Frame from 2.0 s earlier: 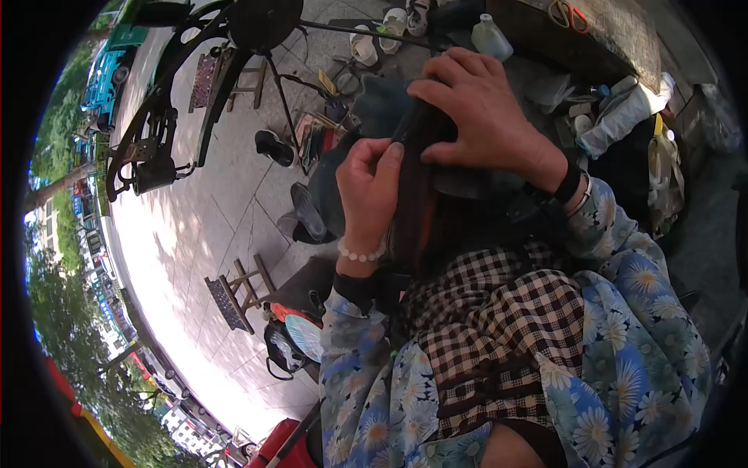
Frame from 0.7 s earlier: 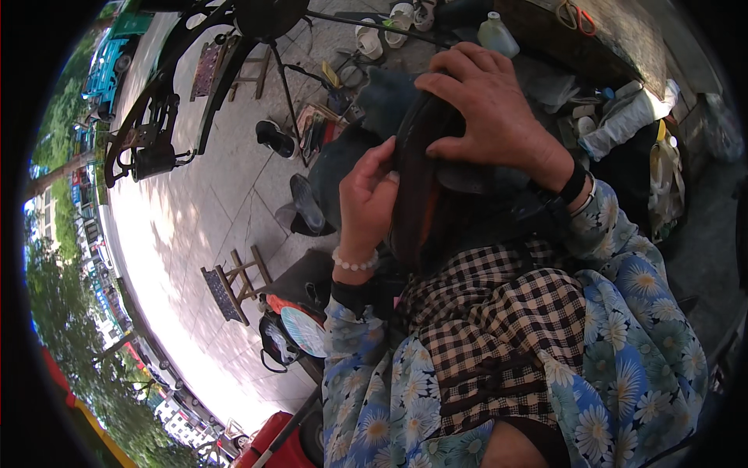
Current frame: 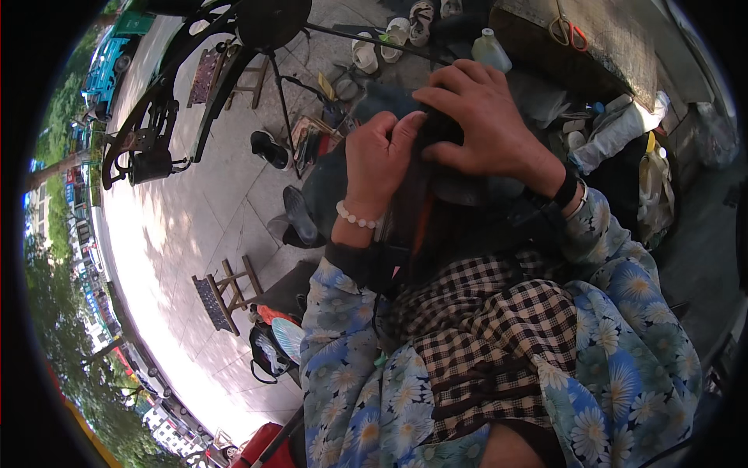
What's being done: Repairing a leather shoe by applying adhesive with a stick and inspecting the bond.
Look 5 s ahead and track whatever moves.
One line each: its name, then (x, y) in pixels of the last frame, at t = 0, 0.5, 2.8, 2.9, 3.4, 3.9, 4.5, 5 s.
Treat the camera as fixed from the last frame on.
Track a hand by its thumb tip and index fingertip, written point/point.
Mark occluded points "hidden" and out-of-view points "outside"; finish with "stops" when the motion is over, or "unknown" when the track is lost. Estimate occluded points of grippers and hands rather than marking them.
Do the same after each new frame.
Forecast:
brown leather loafer: (428, 181) (418, 189) (442, 191) (442, 191) (450, 192) (439, 203) (436, 198) (436, 189)
left hand: (411, 116)/(395, 136) (389, 139)/(394, 138) (426, 173)/(412, 152) (425, 173)/(411, 152) (427, 175)/(419, 153) (425, 183)/(421, 160) (422, 140)/(413, 142) (437, 221)/(400, 159)
right hand: (437, 148)/(424, 96) (427, 145)/(413, 95) (446, 156)/(424, 134) (446, 157)/(424, 135) (449, 155)/(437, 143) (462, 166)/(430, 126) (441, 142)/(398, 99) (426, 115)/(406, 99)

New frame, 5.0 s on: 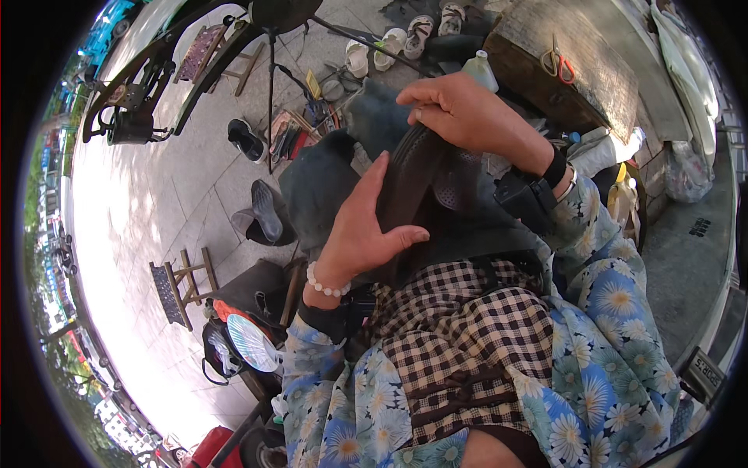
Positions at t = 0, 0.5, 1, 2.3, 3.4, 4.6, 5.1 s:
brown leather loafer: (421, 190) (392, 159) (353, 158) (383, 146) (377, 145) (378, 148) (385, 148)
left hand: (418, 222)/(388, 157) (354, 195)/(359, 162) (340, 177)/(378, 172) (381, 182)/(385, 161) (397, 169)/(391, 141) (401, 165)/(398, 139) (406, 166)/(404, 144)
right hand: (421, 117)/(403, 100) (452, 115)/(441, 105) (397, 144)/(387, 124) (415, 143)/(415, 138) (411, 150)/(404, 146) (417, 146)/(412, 145) (426, 151)/(419, 144)

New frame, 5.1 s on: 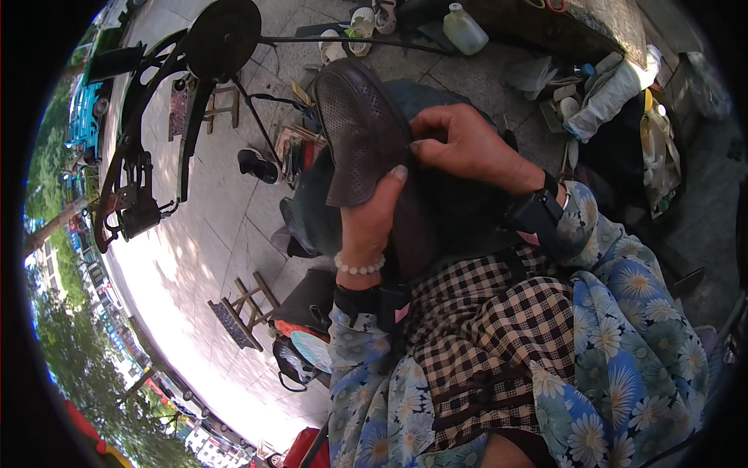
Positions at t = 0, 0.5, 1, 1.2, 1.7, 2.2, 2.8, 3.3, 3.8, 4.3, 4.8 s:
brown leather loafer: (374, 158) (371, 158) (357, 155) (365, 150) (415, 117) (407, 112) (407, 118) (517, 158) (523, 182) (520, 183) (511, 168)
left hand: (400, 170)/(392, 147) (398, 172)/(389, 148) (375, 179)/(371, 148) (392, 171)/(384, 139) (518, 208)/(483, 146) (511, 187)/(487, 155) (476, 157)/(439, 107) (531, 246)/(536, 208) (523, 269)/(533, 245) (519, 273)/(528, 248) (455, 245)/(434, 159)
right hand: (418, 146)/(410, 139) (413, 150)/(407, 144) (396, 156)/(383, 119) (401, 143)/(397, 113) (447, 79)/(426, 90) (467, 87)/(443, 94) (453, 60)/(417, 78) (596, 92)/(564, 75) (605, 128)/(588, 107) (599, 121)/(583, 102) (593, 114)/(569, 92)

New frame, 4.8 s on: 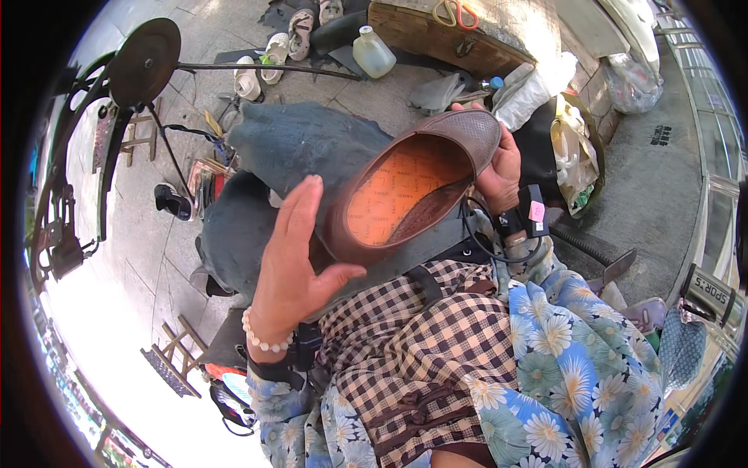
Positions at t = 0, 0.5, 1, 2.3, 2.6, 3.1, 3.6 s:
brown leather loafer: (415, 185) (385, 154) (295, 192) (242, 215) (245, 213) (254, 207) (311, 233)
left hand: (358, 268)/(326, 183) (271, 219)/(309, 192) (297, 269)/(278, 209) (252, 268)/(251, 226) (242, 272)/(259, 236) (246, 271)/(266, 236) (257, 250)/(298, 224)
right hand: (498, 122)/(473, 104) (476, 60)/(439, 53) (357, 55)/(350, 40) (264, 257)/(250, 241) (261, 257)/(256, 240) (267, 263)/(253, 242) (341, 296)/(288, 302)

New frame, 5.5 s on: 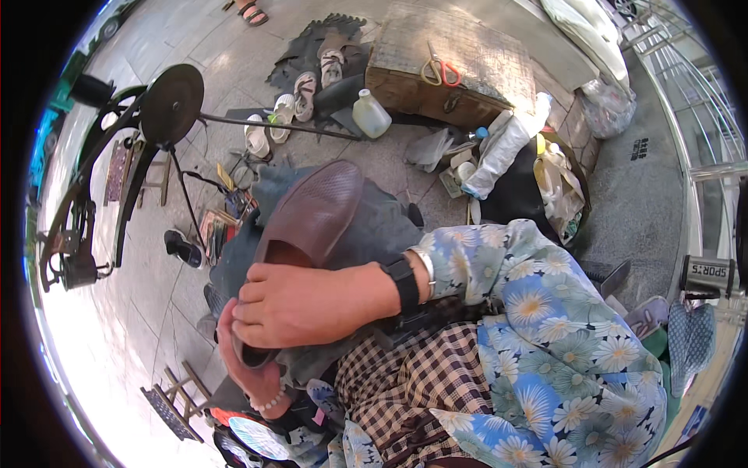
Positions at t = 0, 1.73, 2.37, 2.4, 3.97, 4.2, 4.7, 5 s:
brown leather loafer: (298, 246) (321, 244) (312, 254) (313, 251) (326, 271) (329, 262) (332, 251) (329, 261)
thin wooden glue stick: hidden hidden (254, 191) (254, 191) (254, 191) (254, 191) (263, 186) (260, 245)
left hand: (234, 324)/(237, 299) (244, 328)/(251, 302) (254, 312)/(259, 290) (255, 310)/(259, 288) (278, 293)/(279, 290) (265, 246)/(259, 235) (267, 228)/(267, 227) (273, 287)/(273, 285)
right hand: (279, 342)/(272, 333) (572, 107)/(514, 41) (305, 259)/(277, 233) (314, 264)/(288, 237) (324, 266)/(315, 239) (332, 257)/(327, 231) (345, 249)/(335, 221) (337, 267)/(322, 238)

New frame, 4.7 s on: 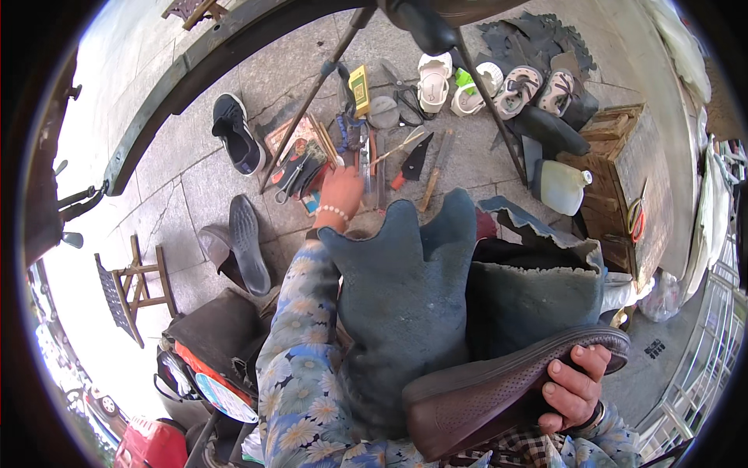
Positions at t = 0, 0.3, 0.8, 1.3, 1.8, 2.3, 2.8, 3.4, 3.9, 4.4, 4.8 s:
thin wooden glue stick: (395, 150) (349, 222) (419, 269) (626, 402) (638, 425) (625, 457) (625, 453) (627, 466) (589, 441) (605, 422) (598, 424)
translucent plastic glue bottle: (562, 187) (562, 187) (562, 187) (562, 187) (562, 187) (562, 187) (545, 176) (551, 240) (564, 257) stops
small white bottle cap: (586, 178) (586, 178) (586, 178) (586, 178) (586, 178) (586, 178) (552, 153) (544, 204) (538, 197) (554, 216) (610, 214)
left hand: (355, 188)/(355, 186) (322, 259)/(322, 256) (277, 360)/(272, 325) (434, 436)/(470, 397) (515, 425)/(528, 406) (471, 446)/(484, 425) (453, 457)/(464, 434) (467, 465)/(477, 440) (447, 430)/(453, 412) (454, 429)/(461, 411) (452, 424)/(458, 406)
right hand: (541, 422)/(546, 387) (524, 430)/(527, 396) (531, 430)/(537, 412) (592, 409)/(593, 370) (605, 361)/(598, 356) (572, 253)/(573, 239) (537, 185)/(539, 180) (542, 221)/(546, 219) (537, 206)/(537, 201) (561, 210)/(551, 218) (618, 221)/(613, 209)

